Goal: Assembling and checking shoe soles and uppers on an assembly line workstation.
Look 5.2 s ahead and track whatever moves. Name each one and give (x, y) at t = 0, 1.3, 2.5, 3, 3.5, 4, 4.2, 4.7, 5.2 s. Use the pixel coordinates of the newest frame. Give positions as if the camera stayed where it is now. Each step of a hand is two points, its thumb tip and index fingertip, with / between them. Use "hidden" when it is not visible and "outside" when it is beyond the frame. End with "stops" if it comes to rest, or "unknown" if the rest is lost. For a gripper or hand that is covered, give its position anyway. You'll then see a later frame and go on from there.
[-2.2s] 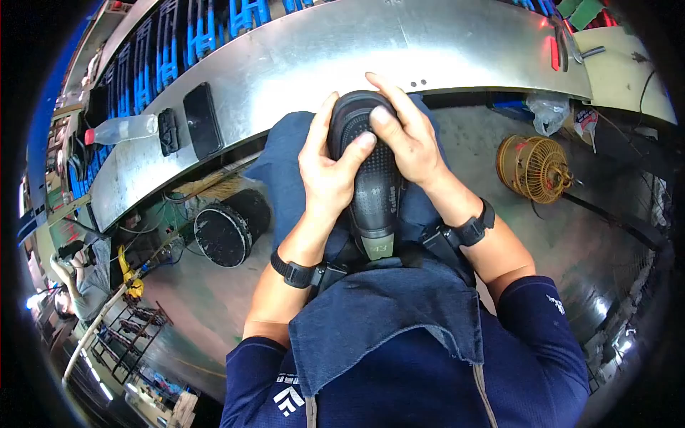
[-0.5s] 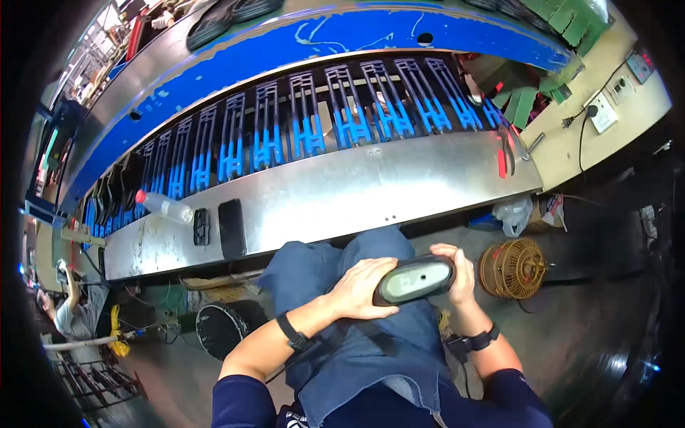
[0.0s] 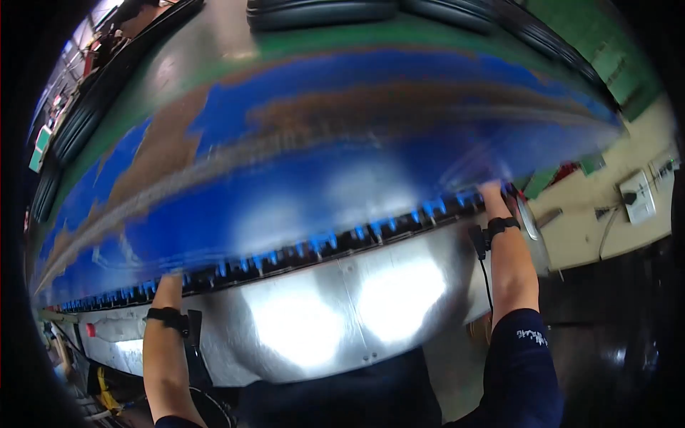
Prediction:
black perforated shoe upper on green last: hidden (389, 331) outside outside outside outside outside outside outside
left hand: (193, 235)/(187, 231) outside outside outside outside outside outside outside outside
right hand: (460, 166)/(473, 154) (417, 344)/(429, 317) (422, 427)/outside outside outside outside outside outside outside

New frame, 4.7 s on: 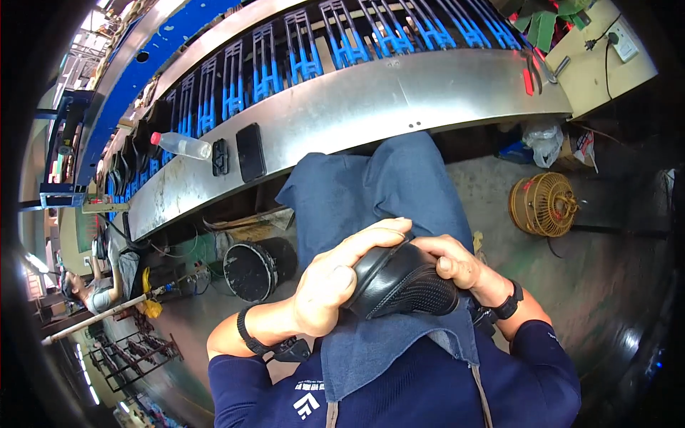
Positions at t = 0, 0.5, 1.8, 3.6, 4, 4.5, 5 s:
black perforated shoe upper on green last: (407, 284) (413, 258) (422, 198) (329, 150) (339, 159) (366, 170) (363, 135)
black rubber sole: (365, 270) (375, 241) (373, 185) (335, 208) (367, 193) (375, 214) (366, 153)
left hand: (348, 269)/(394, 231) (394, 277)/(379, 210) (400, 228)/(364, 157) (285, 192)/(299, 171) (319, 122)/(334, 129) (371, 261)/(375, 252) (359, 159)/(356, 154)
right hand: (438, 263)/(403, 255) (443, 239)/(407, 243) (452, 182)/(405, 174) (338, 168)/(337, 127) (351, 122)/(352, 132) (400, 257)/(402, 241) (371, 156)/(381, 140)

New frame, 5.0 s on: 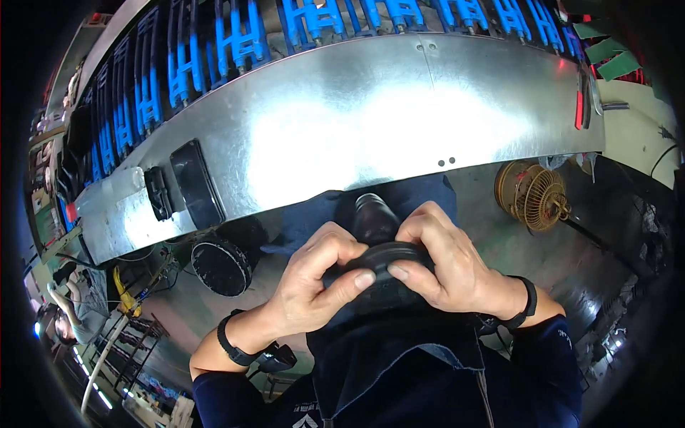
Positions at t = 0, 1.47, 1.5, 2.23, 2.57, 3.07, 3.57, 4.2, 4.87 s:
black perforated shoe upper on green last: (375, 223) (386, 276) (387, 284) (362, 241) (354, 231) (442, 227) (323, 128) (181, 40) (181, 40)
black rubber sole: (382, 267) (366, 266) (372, 270) (339, 191) (364, 206) (428, 262) hidden hidden (163, 112)
black perforated shoe upper on green last: hidden hidden hidden hidden (590, 14) (590, 14) (584, 36) (569, 73) outside
left hand: (372, 279)/(365, 263) (383, 382)/(332, 306) (387, 370)/(337, 299) (358, 270)/(305, 226) (280, 279)/(318, 254) (436, 270)/(427, 211) (226, 19)/(214, 22) unknown
right hand: (390, 275)/(405, 242) (387, 380)/(396, 317) (389, 375)/(391, 311) (372, 256)/(385, 196) (478, 306)/(470, 263) (523, 178)/(478, 171) (560, 37)/(578, 37) (559, 96)/(537, 87) (586, 257)/(622, 222)

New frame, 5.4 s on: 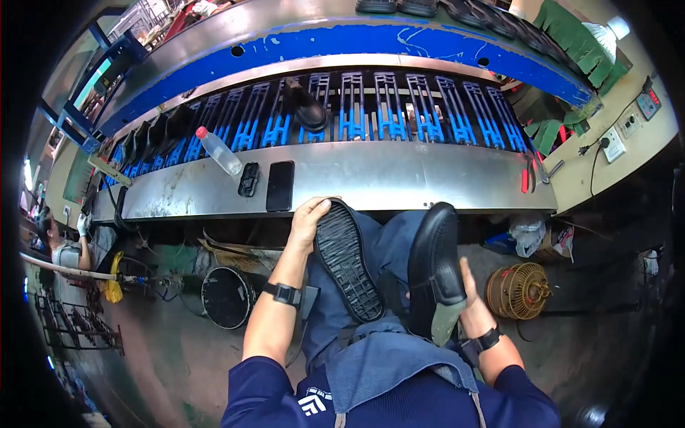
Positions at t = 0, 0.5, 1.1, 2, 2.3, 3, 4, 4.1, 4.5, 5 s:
black perforated shoe upper on green last: (437, 273) (432, 256) (440, 288) (448, 284) (452, 285) (487, 262) (492, 273) (492, 273) (496, 272) (455, 234)
black rubber sole: (346, 260) (327, 269) (373, 272) (383, 279) (391, 282) (410, 250) (432, 246) (432, 245) (439, 247) (395, 193)
left hand: (327, 204)/(329, 197) (270, 217)/(324, 213) (360, 246)/(395, 247) (389, 270)/(409, 255) (397, 306)/(405, 259) (431, 300)/(423, 225) (438, 260)/(448, 218) (439, 263)/(447, 218) (430, 288)/(445, 233) (422, 252)/(396, 205)
right hand: (464, 252)/(431, 251) (460, 241)/(420, 250) (442, 291)/(396, 289) (433, 293)/(400, 294) (437, 297)/(404, 301) (462, 257)/(420, 258) (460, 258)/(419, 257) (459, 258)/(419, 256) (463, 255)/(439, 247) (446, 244)/(423, 233)

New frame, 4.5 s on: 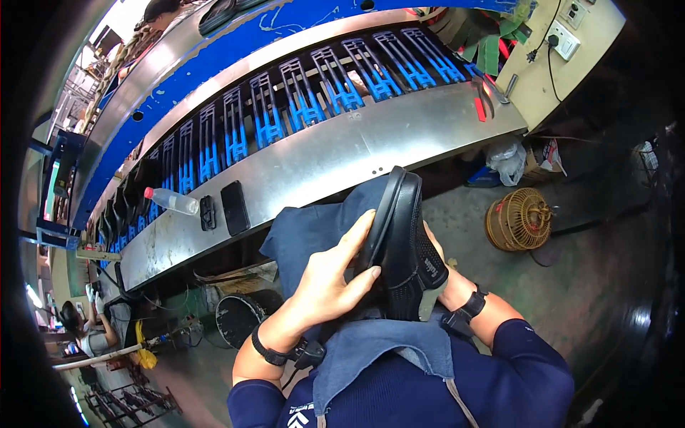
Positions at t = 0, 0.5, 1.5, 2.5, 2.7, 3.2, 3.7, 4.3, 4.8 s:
black perforated shoe upper on green last: (413, 251) (349, 222) (298, 280) (314, 200) (335, 224) (322, 189) (330, 189) (336, 247) (288, 193)
black rubber sole: (381, 223) (308, 188) (306, 246) (335, 257) (353, 276) (329, 214) (334, 213) (339, 270) (334, 232)
left hand: (375, 274)/(367, 213) (346, 243)/(313, 200) (261, 254)/(305, 230) (307, 215)/(314, 217) (353, 337)/(353, 333) (326, 226)/(321, 214) (322, 200)/(324, 195) (320, 244)/(339, 216) (260, 189)/(252, 157)
right hand: (419, 219)/(385, 221) (379, 221)/(360, 215) (339, 286)/(315, 250) (325, 213)/(328, 216) (386, 318)/(387, 313) (339, 217)/(342, 200) (335, 201)/(342, 183) (343, 239)/(327, 239) (293, 167)/(300, 114)

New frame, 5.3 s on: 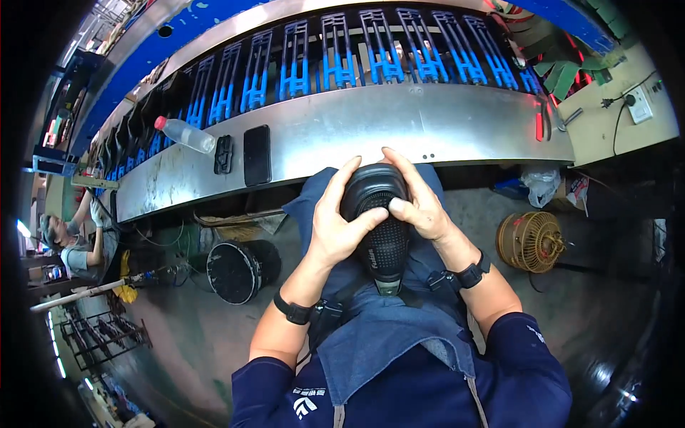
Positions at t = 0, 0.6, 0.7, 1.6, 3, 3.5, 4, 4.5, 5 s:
black perforated shoe upper on green last: (381, 230) (381, 213) (372, 221) (411, 224) (375, 146) (341, 118) (301, 87) (255, 56) (255, 56)
black rubber sole: (375, 174) (378, 143) (375, 153) (446, 242) (413, 134) (360, 109) (307, 90) (261, 77) (261, 77)
black shoe upper on green last: hidden hidden hidden hidden (514, 33) (502, 44) (489, 56) (448, 101) (471, 299)
black rubber sole: outside outside outside outside outside outside outside outside (340, 227)
left hand: (385, 214)/(356, 160) (378, 179)/(353, 154) (371, 188)/(329, 159) (393, 258)/(397, 205) (367, 148)/(369, 146) (281, 79)/(273, 75) (302, 26)/(313, 2) outside (382, 284)/(375, 277)
right hand: (389, 207)/(384, 153) (385, 172)/(389, 143) (378, 182)/(387, 149) (459, 191)/(447, 183) unknown

